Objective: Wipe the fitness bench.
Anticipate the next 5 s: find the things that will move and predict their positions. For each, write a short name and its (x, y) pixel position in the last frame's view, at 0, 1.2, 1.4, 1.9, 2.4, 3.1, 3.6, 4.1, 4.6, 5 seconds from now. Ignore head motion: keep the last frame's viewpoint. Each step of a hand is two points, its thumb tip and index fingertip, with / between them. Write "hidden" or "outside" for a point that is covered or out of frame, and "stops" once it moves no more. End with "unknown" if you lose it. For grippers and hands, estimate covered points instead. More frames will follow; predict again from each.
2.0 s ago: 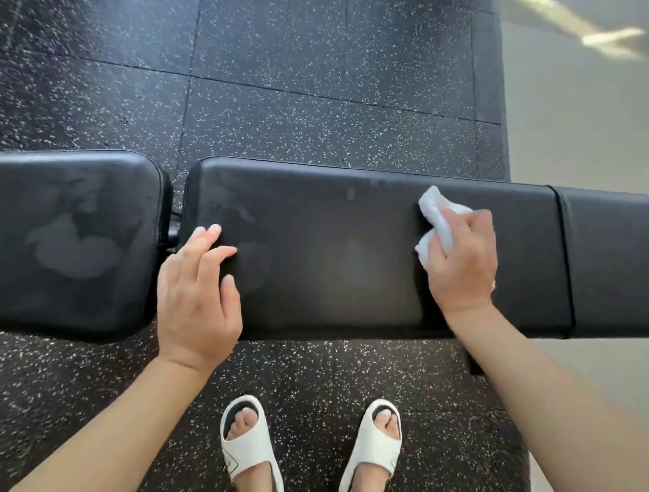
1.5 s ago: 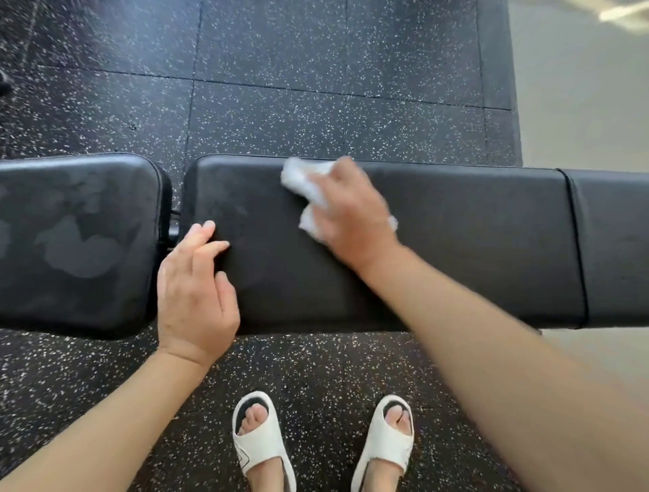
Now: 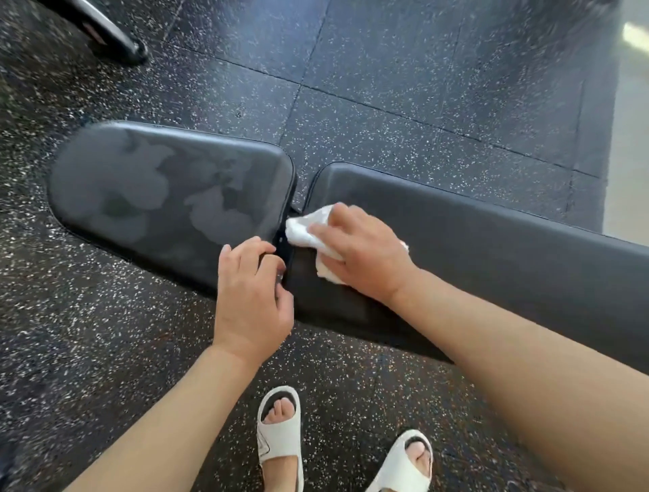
white cleaning cloth: (327, 239) (424, 205) (454, 196) (373, 166) (367, 173) (453, 198) (616, 243) (622, 245) (580, 224) (633, 314)
left hand: (274, 290)/(280, 275) (341, 179)/(331, 158) (347, 176)/(325, 160) (347, 178)/(324, 166) (347, 179)/(326, 165) (435, 191)/(424, 192) (546, 222)/(525, 217) (538, 225)/(519, 219) (534, 227)/(519, 219) (549, 240)/(535, 218)
right hand: (330, 247)/(325, 234) (428, 210)/(417, 196) (456, 194)/(444, 186) (374, 155)/(370, 164) (358, 152)/(363, 169) (443, 177)/(452, 196) (605, 222)/(606, 238) (610, 232)/(631, 244) (572, 209)/(580, 212) (638, 322)/(635, 303)

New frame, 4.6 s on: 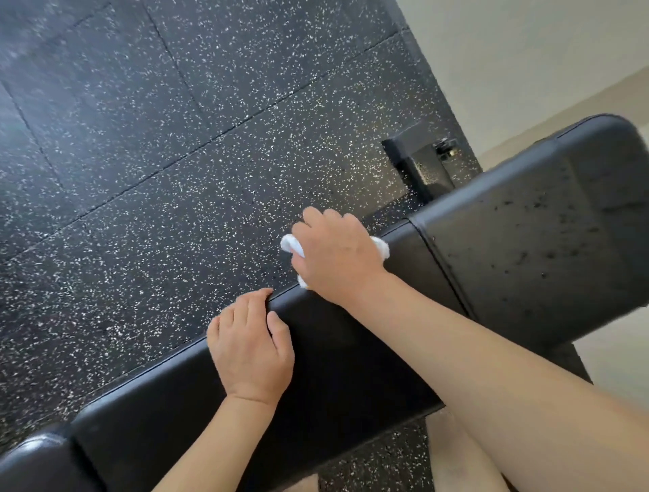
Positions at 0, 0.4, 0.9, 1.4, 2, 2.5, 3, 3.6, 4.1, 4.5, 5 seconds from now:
white cleaning cloth: (314, 257) (396, 333) (409, 348) (428, 345) (440, 333) (441, 381) (413, 433) (409, 440) (353, 467) (476, 385) (430, 417)
left hand: (268, 315)/(266, 295) (286, 320)/(274, 288) (347, 346)/(367, 314) (362, 353)/(383, 322) (365, 355)/(388, 327) (366, 357)/(390, 331) (366, 361)/(390, 331) (366, 360)/(390, 330) (365, 358)/(388, 328) (361, 356)/(385, 323) (361, 353)/(384, 322)
right hand: (297, 250)/(306, 244) (402, 341)/(395, 316) (408, 360)/(409, 327) (430, 349)/(424, 335) (441, 344)/(445, 330) (437, 387)/(450, 372) (412, 438)/(427, 426) (416, 438)/(424, 429) (353, 466)/(365, 455) (485, 390)/(494, 383) (436, 418)/(446, 410)

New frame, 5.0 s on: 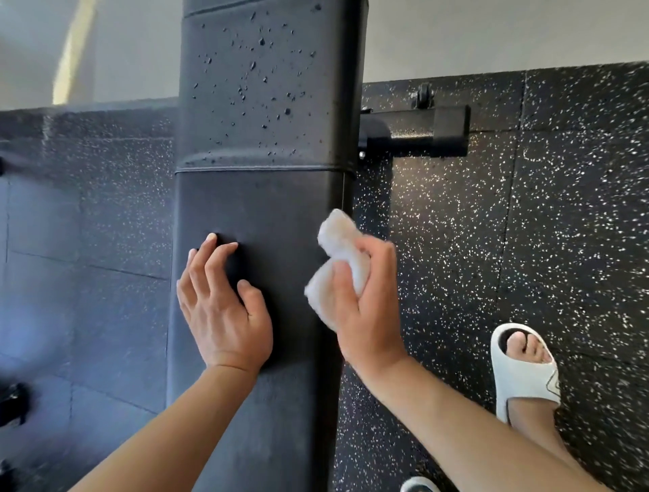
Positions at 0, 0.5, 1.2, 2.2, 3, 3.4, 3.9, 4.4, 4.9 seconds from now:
white cleaning cloth: (340, 266) (325, 442) outside outside (245, 275) (199, 338) (174, 430) (184, 252) (264, 221)
left hand: (240, 286)/(232, 247) (242, 292)/(237, 253) outside/(261, 461) outside/(260, 459) outside/(260, 460) outside/(265, 456) outside/(265, 458) (253, 447)/(240, 405) (208, 280)/(187, 255)
right hand: (341, 260)/(348, 245) (328, 438)/(335, 421) outside outside (265, 283)/(250, 260) (208, 337)/(189, 330) (189, 432)/(177, 424) (183, 259)/(182, 239) (278, 212)/(262, 215)

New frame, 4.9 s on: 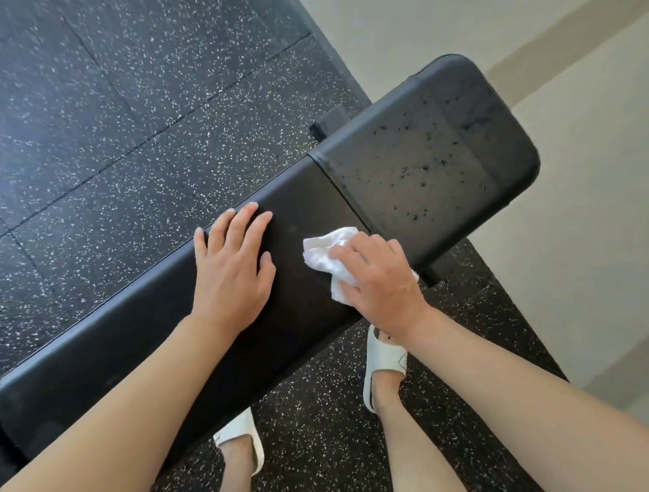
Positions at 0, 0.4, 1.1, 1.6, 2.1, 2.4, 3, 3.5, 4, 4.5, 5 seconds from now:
white cleaning cloth: (340, 262) (383, 234) (417, 122) (353, 178) (358, 128) (381, 148) (381, 83) (421, 173) (332, 156) (348, 138) (403, 132)
left hand: (264, 253)/(262, 217) (296, 219)/(285, 187) stops
right hand: (354, 268)/(343, 258) (390, 244)/(386, 226) (420, 129)/(414, 115) (366, 183)/(357, 176) (365, 130)/(363, 123) (393, 154)/(388, 148) (384, 69)/(378, 58) (424, 172)/(418, 163) (341, 158)/(340, 156) (353, 138)/(342, 131) (403, 142)/(400, 125)

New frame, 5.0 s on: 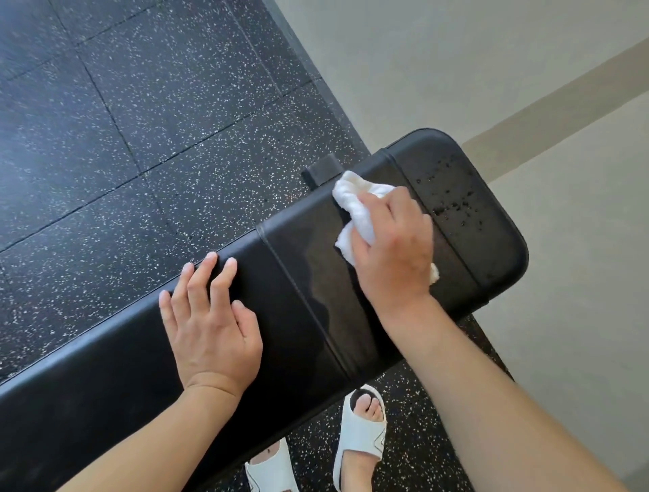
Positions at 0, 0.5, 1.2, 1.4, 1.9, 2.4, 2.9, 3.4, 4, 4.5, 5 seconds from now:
white cleaning cloth: (364, 213) (411, 275) (444, 261) (348, 318) (365, 295) (423, 344) (388, 379) (357, 342) (284, 228) (313, 199) (354, 175)
left hand: (235, 305)/(225, 266) (235, 306)/(224, 264) (234, 307)/(225, 264) (234, 308)/(227, 265) (235, 307)/(226, 265) (234, 311)/(225, 265) (236, 312)/(225, 265) (234, 306)/(226, 265) (236, 304)/(224, 265) (235, 305)/(226, 269) (235, 239)/(246, 237)
right hand: (363, 224)/(362, 205) (413, 282)/(406, 260) (453, 277)/(451, 260) (354, 334)/(349, 311) (362, 311)/(362, 290) (431, 345)/(444, 339) (387, 378)/(391, 374) (353, 356)/(363, 337) (288, 233)/(284, 229) (305, 189)/(321, 192) (333, 158)/(348, 166)

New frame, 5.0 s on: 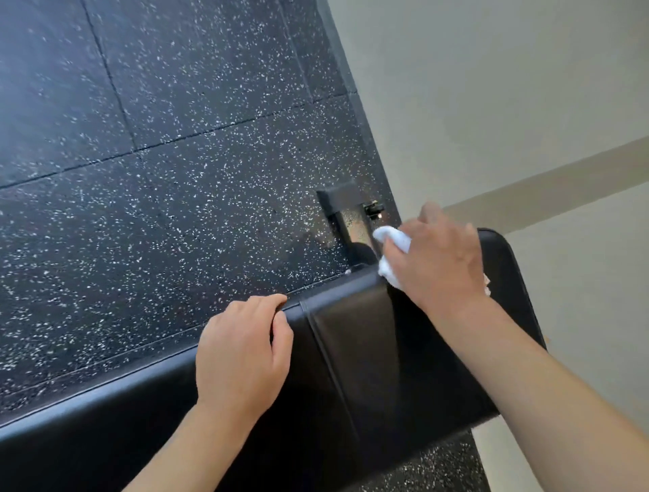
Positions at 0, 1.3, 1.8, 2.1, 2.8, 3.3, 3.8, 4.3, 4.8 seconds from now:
white cleaning cloth: (407, 258) (303, 298) (369, 339) (456, 391) (472, 245) (504, 286) (537, 333) (476, 235) (489, 311)
left hand: (276, 313)/(280, 301) (273, 310)/(278, 298) (279, 311)/(283, 297) (392, 268)/(377, 280) (398, 239)/(391, 272) (408, 242)/(394, 265) (408, 242)/(392, 254) (410, 243)/(398, 271) (400, 241)/(398, 265)
right hand: (391, 239)/(399, 241) (291, 277)/(302, 290) (369, 348)/(370, 325) (458, 402)/(457, 377) (474, 251)/(471, 236) (506, 290)/(506, 267) (528, 332)/(538, 305) (476, 243)/(474, 230) (494, 310)/(489, 290)

